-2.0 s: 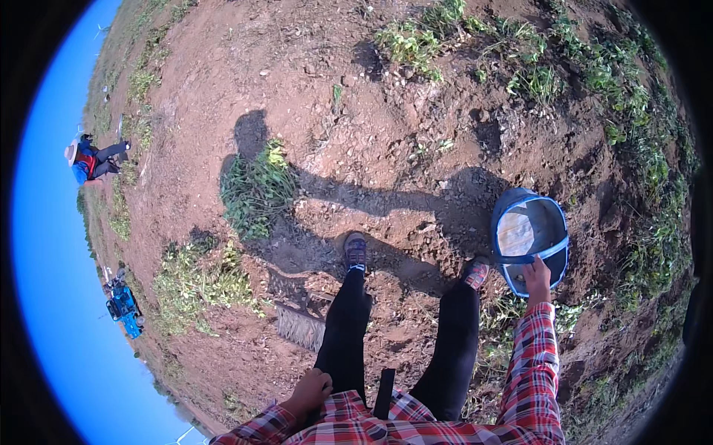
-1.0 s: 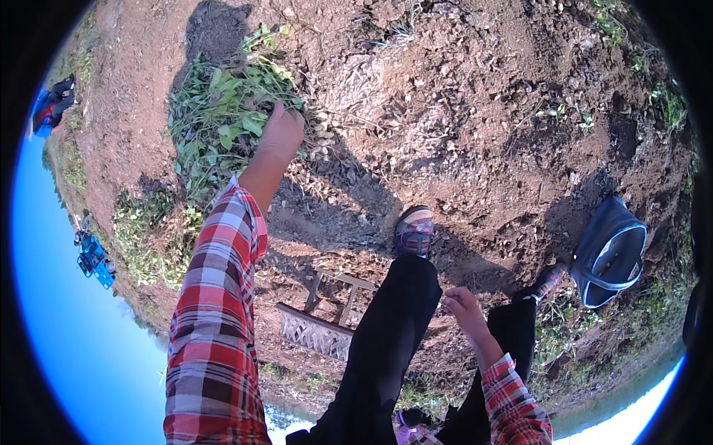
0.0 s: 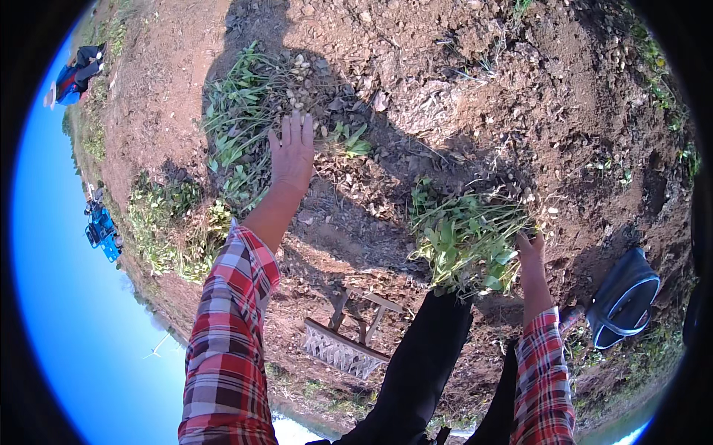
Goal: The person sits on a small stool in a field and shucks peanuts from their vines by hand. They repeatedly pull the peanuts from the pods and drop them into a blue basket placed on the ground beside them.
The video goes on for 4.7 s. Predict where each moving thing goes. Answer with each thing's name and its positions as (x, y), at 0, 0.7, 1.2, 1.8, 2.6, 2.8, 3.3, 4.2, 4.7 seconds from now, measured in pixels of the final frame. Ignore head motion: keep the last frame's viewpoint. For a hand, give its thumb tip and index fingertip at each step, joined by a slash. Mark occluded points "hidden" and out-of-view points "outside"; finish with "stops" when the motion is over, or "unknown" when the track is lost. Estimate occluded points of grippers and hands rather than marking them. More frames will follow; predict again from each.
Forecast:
small wooden folding stool: (351, 334) (351, 334) (351, 334) (353, 330) (429, 388) (457, 378) (479, 383) (460, 365) (460, 365)
bunch of peanut plants with pods: (479, 236) (483, 240) (494, 254) (542, 270) stops
bunch of leafy peanut plants: (252, 122) (260, 112) (365, 187) (512, 202) stops
left hand: (303, 153)/(306, 115) (291, 137)/(315, 99) (408, 229)/(439, 195) (352, 333)/(359, 319) (416, 404)/(420, 397) (446, 395)/(459, 388) (474, 265)/(476, 252) (408, 290)/(404, 283) (562, 304)/(581, 283)
right hand: (518, 230)/(524, 234) (522, 229)/(527, 219) (530, 264)/(536, 252) (575, 320)/(580, 308) (555, 343)/(555, 335) (560, 345)/(561, 337) (526, 348)/(532, 340) (562, 398)/(570, 394) (554, 381)/(559, 376)

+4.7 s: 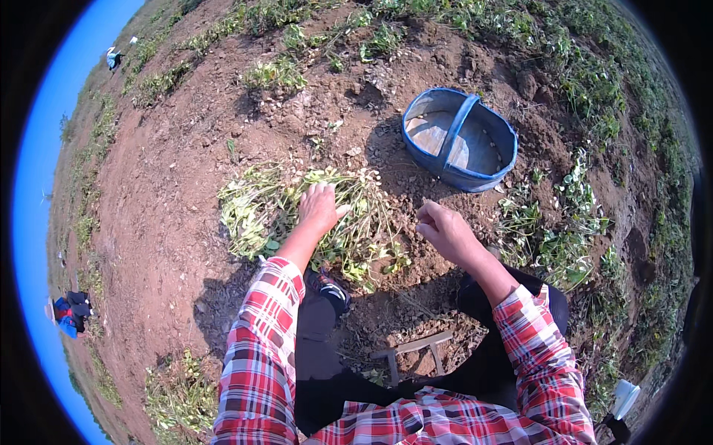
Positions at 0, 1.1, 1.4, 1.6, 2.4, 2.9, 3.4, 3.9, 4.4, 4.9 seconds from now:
bunch of peanut plants with pods: (351, 222) (330, 239) (351, 233) (364, 248) (401, 244) (406, 244) (371, 241) (366, 250) (367, 254) (386, 255)
left hand: (348, 208)/(330, 186) (317, 232)/(297, 200) (339, 235)/(307, 204) (355, 259)/(325, 233) (406, 263)/(393, 222) (412, 253)/(382, 216) (350, 204)/(352, 207) (353, 207)/(347, 214) (354, 208)/(353, 209) (377, 213)/(369, 213)
right hand: (420, 228)/(425, 221) (435, 226)/(441, 213) (363, 272)/(364, 230) (365, 305)/(358, 249) (402, 251)/(392, 238) (399, 242)/(401, 224) (363, 279)/(374, 238) (383, 243)/(391, 222) (372, 253)/(384, 249) (386, 273)/(400, 291)

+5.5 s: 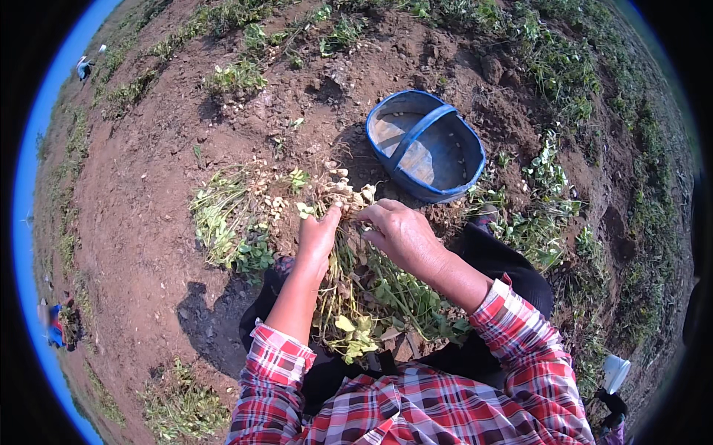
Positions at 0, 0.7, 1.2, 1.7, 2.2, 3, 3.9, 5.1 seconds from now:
bunch of peanut plants with pods: (356, 258) (350, 261) (346, 264) (351, 258) (340, 261) (345, 267) stops
left hand: (341, 201)/(334, 211) (338, 211)/(335, 216) (338, 214)/(335, 211) (342, 207)/(337, 212) (330, 205)/(325, 208) (338, 218)/(328, 214) (336, 212)/(341, 210) (345, 215)/(346, 205)
right hand: (369, 238)/(371, 222) (370, 234)/(363, 224) (348, 248)/(355, 247) (372, 230)/(375, 212) (351, 259)/(355, 251) (355, 240)/(350, 218) (345, 232)/(347, 230) (352, 233)/(344, 229)

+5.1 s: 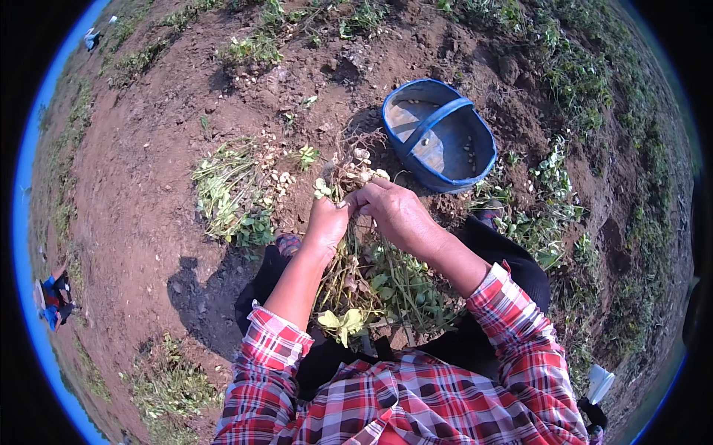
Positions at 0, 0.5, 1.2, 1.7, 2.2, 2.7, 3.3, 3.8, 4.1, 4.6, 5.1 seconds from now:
bunch of peanut plants with pods: (359, 247) (347, 232) (344, 213) (362, 227) (359, 232) (355, 227) (348, 226) (356, 223) (345, 217) (346, 215) (346, 209)
left hand: (361, 192)/(363, 183) (332, 183)/(328, 177) (334, 179)/(325, 172) (338, 180)/(314, 181) (345, 184)/(330, 185) (339, 185)/(327, 183) (328, 184)/(324, 182) (352, 192)/(346, 178) (328, 190)/(323, 175) (343, 201)/(317, 173) (336, 188)/(317, 169)
right hand: (369, 211)/(361, 206) (412, 178)/(409, 157) (372, 237)/(363, 233) (414, 191)/(416, 171) (368, 212)/(370, 203) (363, 219)/(357, 219) (355, 215)/(358, 209) (364, 203)/(362, 191) (353, 243)/(355, 245) (359, 211)/(368, 210) (384, 250)/(392, 247)

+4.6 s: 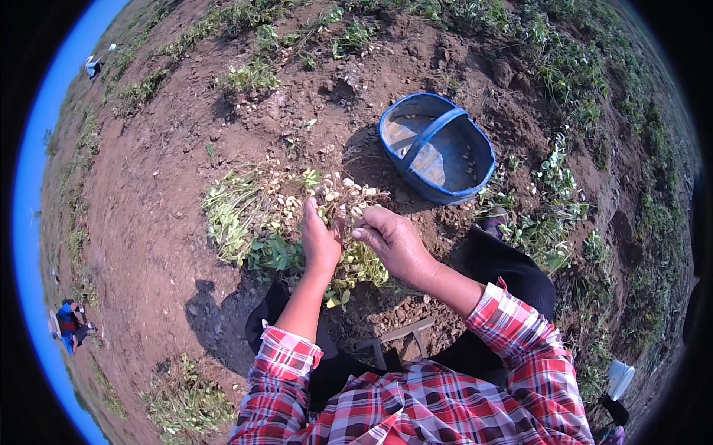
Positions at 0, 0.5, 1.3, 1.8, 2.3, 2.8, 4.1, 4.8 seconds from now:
bunch of peanut plants with pods: (345, 237) (346, 231) (336, 242) (337, 239) (340, 241) (352, 277) (353, 289) (350, 290)
left hand: (344, 223)/(317, 197) (335, 211)/(316, 194) (360, 240)/(354, 216) (355, 234)/(352, 214) (347, 232)/(347, 218) (312, 243)/(319, 216) (324, 234)/(331, 232) (336, 237)/(339, 242)
right hand: (355, 233)/(363, 231) (380, 268)/(388, 265) (376, 239)/(371, 222) (377, 230)/(380, 225) (418, 204)/(412, 204) (406, 203)/(405, 201) (374, 221)/(367, 235) (382, 224)/(380, 246)

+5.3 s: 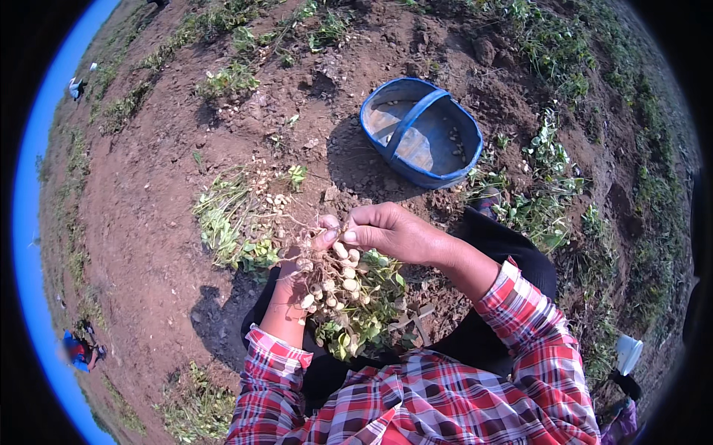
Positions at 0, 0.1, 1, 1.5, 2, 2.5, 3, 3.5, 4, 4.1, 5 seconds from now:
bunch of peanut plants with pods: (343, 284) (343, 288) (357, 277) (351, 281) (352, 279) (350, 276) (351, 282) (341, 286) stops
left hand: (330, 230)/(333, 231) (336, 232)/(340, 235) (342, 234)/(356, 211) (339, 225)/(340, 227) (349, 223)/(352, 223) (342, 221)/(337, 217) (328, 233)/(327, 233) (327, 231)/(322, 223) (313, 243)/(310, 241) (308, 239)/(307, 240) (313, 228)/(312, 237)
right hand: (344, 237)/(350, 247) (355, 237)/(361, 257) (371, 234)/(372, 230) (443, 163)/(439, 140) (370, 231)/(370, 221) (388, 216)/(389, 196) (416, 195)/(417, 189) (354, 258)/(355, 244) (373, 194)/(375, 203) (365, 216)/(367, 221) (355, 251)/(353, 245)

